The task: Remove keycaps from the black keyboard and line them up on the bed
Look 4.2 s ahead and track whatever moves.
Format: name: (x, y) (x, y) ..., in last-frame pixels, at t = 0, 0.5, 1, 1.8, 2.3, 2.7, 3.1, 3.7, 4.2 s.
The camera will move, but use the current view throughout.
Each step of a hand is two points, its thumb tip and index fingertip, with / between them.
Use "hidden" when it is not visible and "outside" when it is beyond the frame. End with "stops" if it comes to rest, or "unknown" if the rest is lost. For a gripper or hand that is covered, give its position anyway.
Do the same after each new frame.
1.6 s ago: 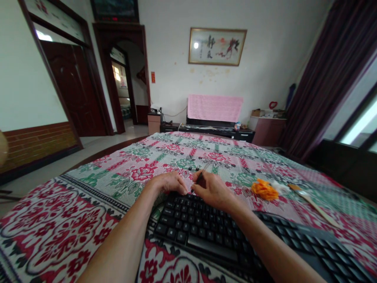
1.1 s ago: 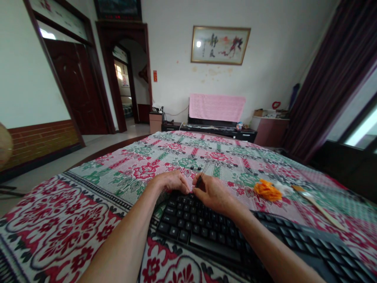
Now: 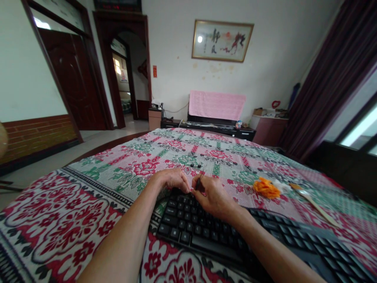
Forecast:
keycap puller: (197, 180) (198, 180) (201, 178) (206, 176) (217, 161) (213, 158) (214, 159) (211, 157) (209, 157)
black keycap: hidden hidden hidden (196, 192) (210, 171) (206, 168) stops
right hand: (196, 189)/(193, 188) (195, 189)/(193, 188) (196, 188)/(196, 186) (198, 185)/(199, 182) (213, 165)/(213, 163) (210, 162)/(210, 160) (211, 163)/(211, 160) (209, 161)/(208, 158) (208, 162)/(207, 159)

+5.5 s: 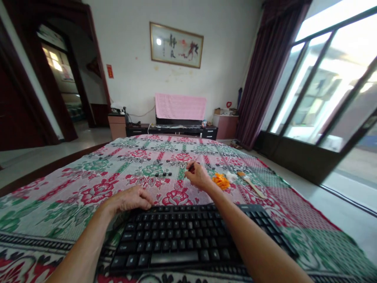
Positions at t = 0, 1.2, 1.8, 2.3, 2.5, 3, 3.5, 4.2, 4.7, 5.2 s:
keycap puller: (190, 168) (177, 167) (169, 165) (165, 165) (165, 166) (174, 163) (175, 165) (170, 166) (177, 171) (177, 174)
black keycap: (170, 175) (170, 175) (164, 174) (162, 174) (161, 175) (169, 173) (169, 173) (164, 174) stops
left hand: (149, 207)/(154, 211) (143, 203)/(148, 205) stops
right hand: (188, 172)/(187, 169) (175, 171)/(174, 167) (168, 169)/(167, 166) (163, 170)/(162, 167) (163, 170)/(162, 168) (171, 167)/(170, 164) (173, 169)/(172, 167) (169, 170)/(168, 167) (173, 176)/(172, 172) (174, 178)/(173, 175)

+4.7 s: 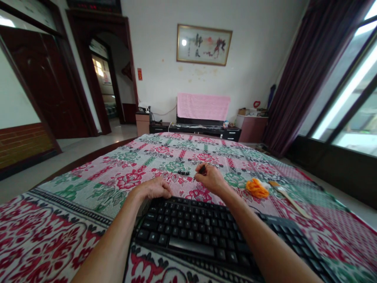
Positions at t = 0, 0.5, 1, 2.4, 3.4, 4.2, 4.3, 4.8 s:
keycap puller: (201, 171) (201, 174) (199, 178) (190, 185) (188, 186) (192, 162) (188, 163) (185, 164)
right hand: (197, 176)/(196, 172) (198, 177)/(196, 174) (196, 180)/(195, 179) (190, 194)/(186, 194) (188, 192)/(186, 194) (189, 165)/(187, 164) (186, 165)/(185, 165) (183, 166)/(181, 166)

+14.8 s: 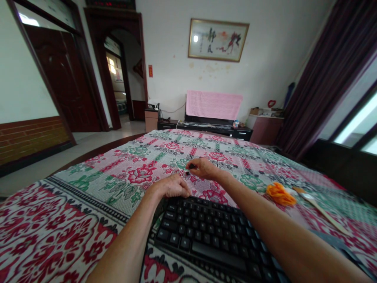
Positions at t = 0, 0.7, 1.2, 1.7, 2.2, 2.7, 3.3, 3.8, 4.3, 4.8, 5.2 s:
keycap puller: (191, 167) (198, 162) (193, 168) (191, 169) (195, 163) (199, 163) (197, 163) (195, 163) (195, 163) (189, 166) (194, 166)
right hand: (193, 170)/(186, 170) (194, 164)/(193, 167) (194, 172)/(189, 171) (192, 172)/(186, 171) (192, 167)/(190, 166) (196, 168)/(195, 168) (194, 168)/(194, 166) (193, 165)/(194, 165) (192, 166)/(192, 168) (189, 170)/(186, 167) (192, 171)/(190, 167)

